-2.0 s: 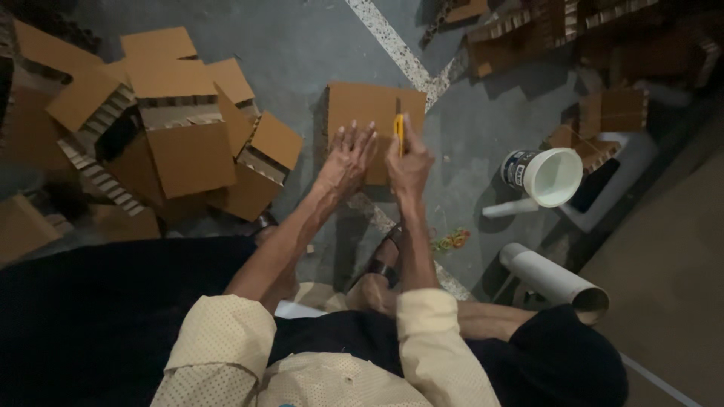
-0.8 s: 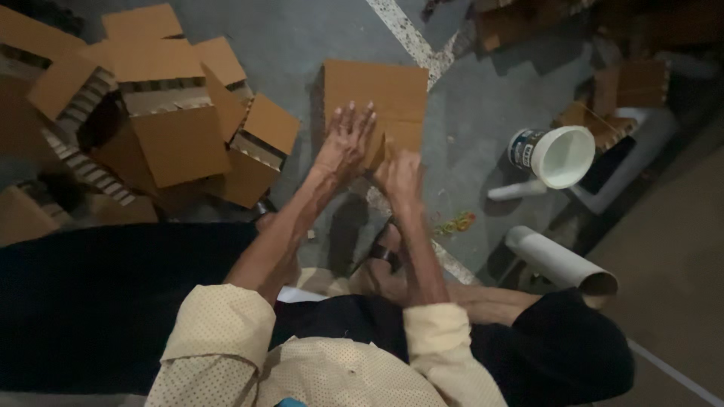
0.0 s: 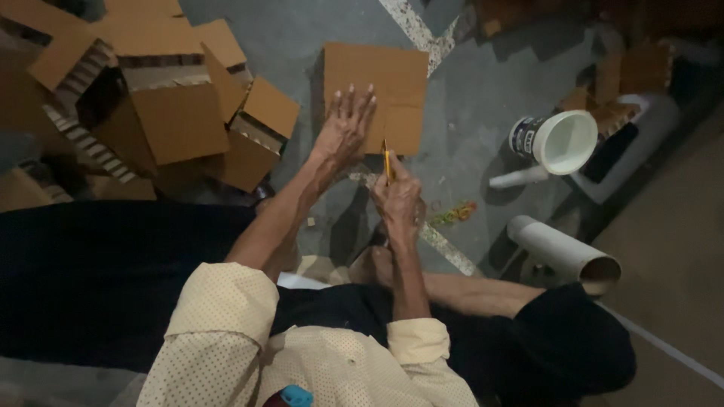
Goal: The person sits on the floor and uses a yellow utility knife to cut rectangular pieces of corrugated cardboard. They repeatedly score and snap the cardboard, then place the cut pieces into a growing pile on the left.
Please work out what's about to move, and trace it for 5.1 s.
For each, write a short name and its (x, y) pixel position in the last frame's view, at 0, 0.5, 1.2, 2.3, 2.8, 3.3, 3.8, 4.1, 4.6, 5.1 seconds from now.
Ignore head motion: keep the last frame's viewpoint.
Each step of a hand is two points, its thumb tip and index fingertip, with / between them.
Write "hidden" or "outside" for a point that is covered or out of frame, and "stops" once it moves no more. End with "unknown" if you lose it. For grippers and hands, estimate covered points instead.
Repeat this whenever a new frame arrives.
yellow utility knife: (387, 165) (391, 166) (388, 154) (399, 190) (423, 185) (414, 231) (430, 221) (471, 191) (469, 158) (404, 204)
honeycomb cardboard rectangle: (373, 128) (373, 128) (378, 120) (373, 130) (388, 134) (417, 193) (394, 251) (392, 263) (354, 192) (110, 135)
left hand: (358, 134)/(371, 98) (357, 132)/(370, 98) (358, 136)/(372, 94) (355, 140)/(369, 99) (365, 158)/(379, 100) (426, 183)/(425, 152) (396, 194)/(397, 185) (390, 220)/(389, 194) (328, 181)/(322, 135) (240, 123)/(176, 94)
right hand: (386, 178)/(393, 156) (390, 179)/(398, 160) (388, 167)/(392, 143) (391, 188)/(400, 188) (423, 151)/(431, 155) (445, 176)/(429, 172) (398, 202)/(413, 184) (448, 169)/(448, 173) (503, 116)/(480, 116) (397, 178)/(394, 179)

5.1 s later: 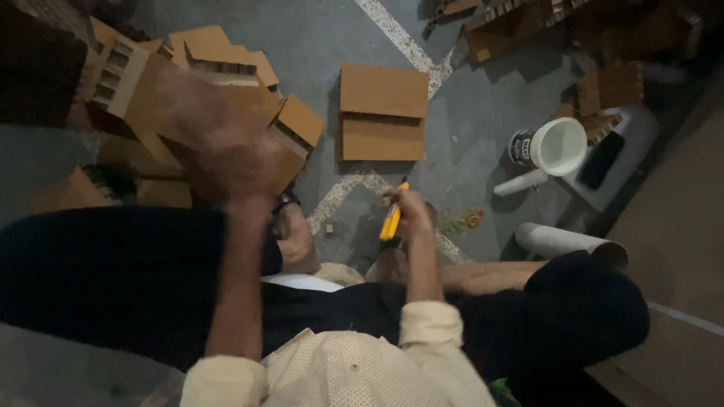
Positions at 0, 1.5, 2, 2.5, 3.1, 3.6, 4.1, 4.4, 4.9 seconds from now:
yellow utility knife: (395, 213) (413, 188) (429, 217) (448, 142) (419, 173) (412, 161) (424, 131) stops
honeycomb cardboard rectangle: (153, 96) (177, 93) stops
honeycomb cardboard rectangle: (384, 92) (370, 186) (369, 195) (209, 84) (99, 94) stops
left hand: (250, 114)/(202, 82) (393, 162)/(380, 165) (368, 186)/(365, 161) (188, 112)/(172, 69) (341, 130)/(314, 113) (344, 140)/(336, 140) (346, 128)/(329, 104) (349, 124)/(338, 101) (349, 125)/(348, 88)
right hand: (387, 188)/(384, 190) (395, 178)/(407, 169) (452, 175)/(440, 178) (468, 87)/(456, 79) (407, 146)/(424, 148) (394, 147)/(411, 142) (398, 129)/(418, 114) (400, 131)/(422, 115) (402, 133)/(425, 116)

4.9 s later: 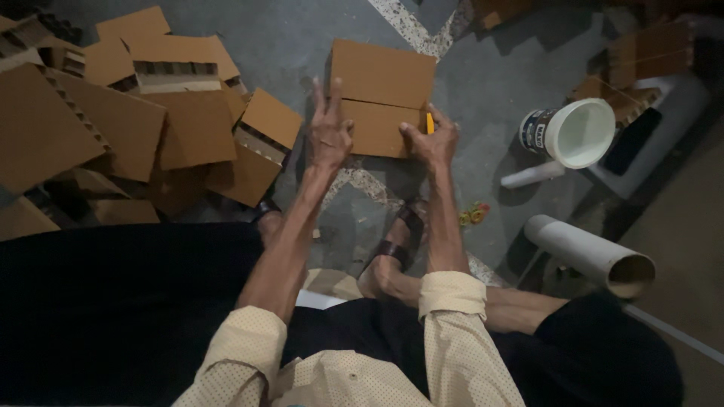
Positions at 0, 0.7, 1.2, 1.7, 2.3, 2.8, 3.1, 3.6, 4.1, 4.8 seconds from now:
yellow utility knife: (430, 124) (434, 125) (432, 125) (430, 126) (430, 125) (429, 127) (434, 145) (393, 91) (390, 75) (387, 105)
left hand: (343, 120)/(337, 79) (348, 121)/(335, 75) (349, 123)/(343, 79) (350, 123)/(353, 87) (353, 142)/(363, 93) (353, 150)/(363, 88) (353, 130)/(361, 84) (355, 129)/(360, 90) (353, 128)/(360, 90) (362, 138)/(364, 92)
right hand: (403, 125)/(430, 102) (407, 127)/(433, 108) (407, 125)/(430, 111) (406, 125)/(432, 111) (407, 123)/(430, 111) (407, 126)/(433, 113) (425, 137)/(435, 121) (388, 94)/(406, 67) (391, 86)/(397, 60) (387, 113)/(394, 109)

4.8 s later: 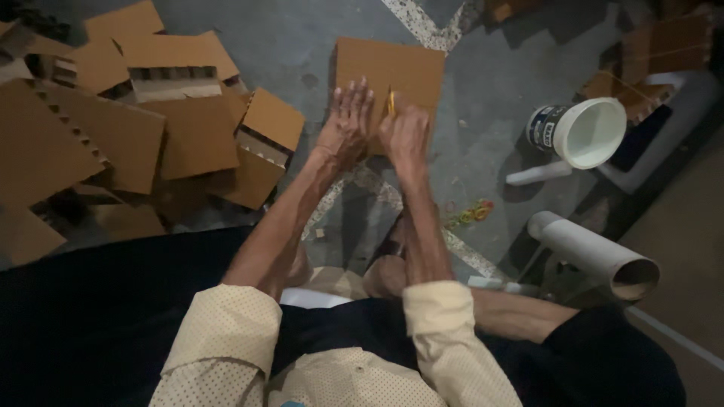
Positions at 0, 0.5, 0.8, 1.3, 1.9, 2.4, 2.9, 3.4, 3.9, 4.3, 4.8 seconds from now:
yellow utility knife: (391, 106) (376, 197) (408, 125) (404, 92) (405, 89) (403, 75) (400, 105) (394, 142) (392, 176) (397, 192) (409, 89)
left hand: (366, 139)/(368, 93) (356, 130)/(366, 88) (362, 149)/(386, 102) (363, 141)/(385, 103) (357, 142)/(385, 105) (365, 144)/(383, 107) (362, 142)/(383, 104) (354, 141)/(382, 105) (356, 153)/(379, 106) (358, 152)/(383, 102) (369, 145)/(384, 108)
right hand: (391, 114)/(399, 110) (373, 201)/(382, 179) (405, 130)/(419, 107) (401, 96)/(413, 70) (404, 93)/(414, 68) (404, 84)/(409, 59) (400, 110)/(407, 84) (394, 155)/(400, 130) (392, 186)/(396, 161) (397, 198)/(401, 177) (404, 90)/(417, 67)

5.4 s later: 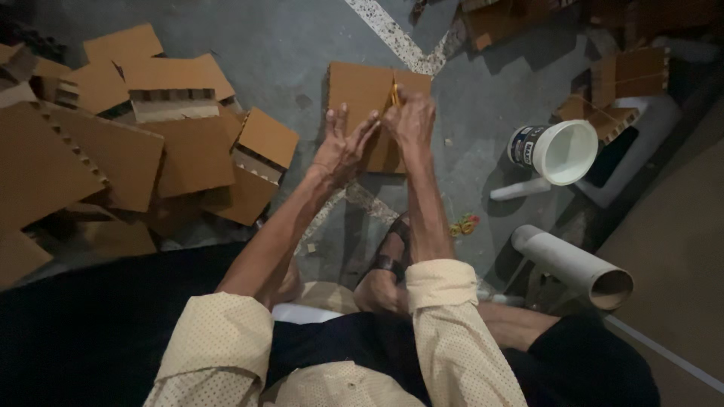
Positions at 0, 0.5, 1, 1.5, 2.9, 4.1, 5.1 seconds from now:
yellow utility knife: (395, 97) (384, 188) (378, 203) (363, 240) stops
honeycomb cardboard rectangle: (376, 148) (374, 146) (374, 150) (379, 149) (368, 274) (183, 225) (243, 216)
honeycomb cardboard rectangle: (378, 94) (378, 94) (378, 94) (378, 94) (378, 94) (381, 88) (353, 247)
left hand: (360, 156)/(378, 124) (355, 163)/(376, 120) (346, 158)/(376, 121) (354, 160)/(368, 114) (371, 256)/(371, 229) (193, 249)/(160, 206) (337, 256)/(323, 221)
right hand: (399, 110)/(402, 96) (381, 196)/(388, 175) (375, 208)/(387, 192) (409, 167)/(424, 163) (446, 185)/(434, 191) (419, 123)/(415, 67) (388, 276)/(416, 208)

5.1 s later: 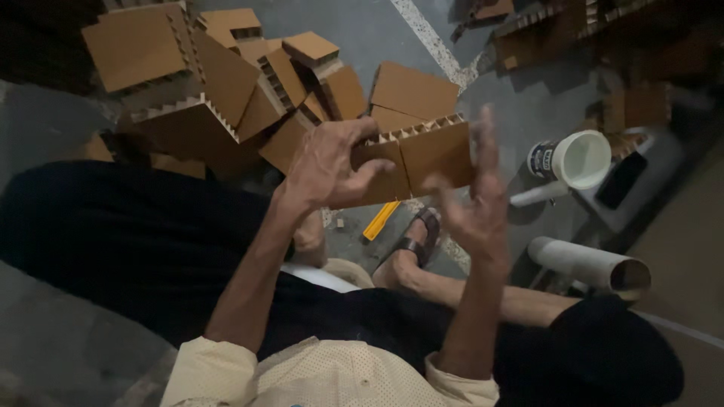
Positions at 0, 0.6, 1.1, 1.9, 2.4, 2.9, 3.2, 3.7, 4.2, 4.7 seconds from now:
honeycomb cardboard rectangle: (402, 162) (394, 186) (397, 185) (107, 90) (133, 110) stops
honeycomb cardboard rectangle: (396, 120) (396, 120) (396, 120) (396, 120) (396, 120) (396, 120) (396, 120) (412, 133) (412, 133) (419, 131)
honeycomb cardboard rectangle: (415, 90) (415, 90) (415, 90) (415, 90) (415, 90) (429, 84) (417, 80) (420, 94) stops
left hand: (387, 167)/(377, 140) (416, 177)/(403, 163) (400, 199)/(408, 178) (86, 77)/(57, 60) (368, 78)/(357, 52) (397, 51)/(382, 70) (384, 87)/(372, 67) (383, 113)/(383, 84) (379, 117)/(375, 97) (385, 111)/(379, 92)
right hand: (435, 173)/(463, 119) (431, 185)/(436, 166) (461, 162)/(449, 168) (452, 105)/(454, 98) (447, 112)/(462, 107) (470, 86)/(470, 88) (445, 116)/(453, 109) (431, 145)/(454, 127) stops

